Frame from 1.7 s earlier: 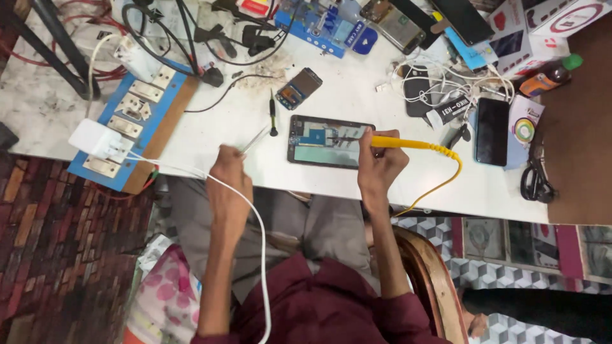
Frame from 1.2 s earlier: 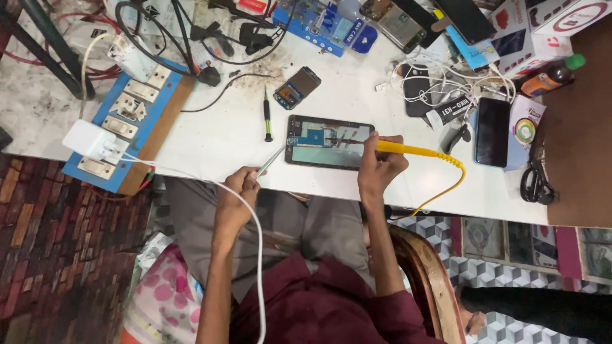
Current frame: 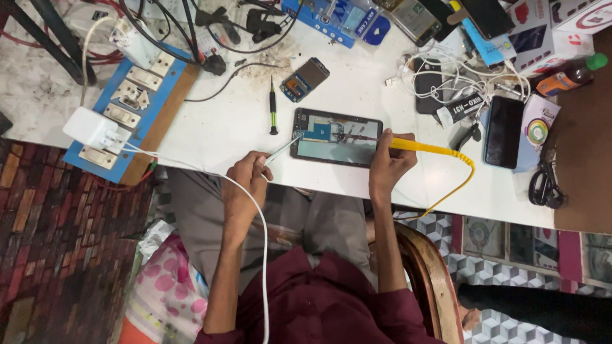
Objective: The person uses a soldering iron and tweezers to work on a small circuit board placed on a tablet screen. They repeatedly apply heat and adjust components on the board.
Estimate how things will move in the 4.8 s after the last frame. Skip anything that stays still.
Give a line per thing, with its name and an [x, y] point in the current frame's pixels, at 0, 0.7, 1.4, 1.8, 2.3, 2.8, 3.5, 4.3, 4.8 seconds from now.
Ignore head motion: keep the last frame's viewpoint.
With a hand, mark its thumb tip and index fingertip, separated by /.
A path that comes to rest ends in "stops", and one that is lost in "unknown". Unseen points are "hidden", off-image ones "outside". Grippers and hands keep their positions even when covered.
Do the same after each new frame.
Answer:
metal tweezers: [281, 150] [283, 145] [288, 138] [288, 141] [288, 139] [287, 142] stops
left hand: [261, 159]/[270, 158] [262, 150]/[270, 153] [275, 144]/[277, 146] [278, 147]/[272, 147] [277, 144]/[280, 153] [279, 147]/[278, 149] [278, 150]/[276, 151] stops

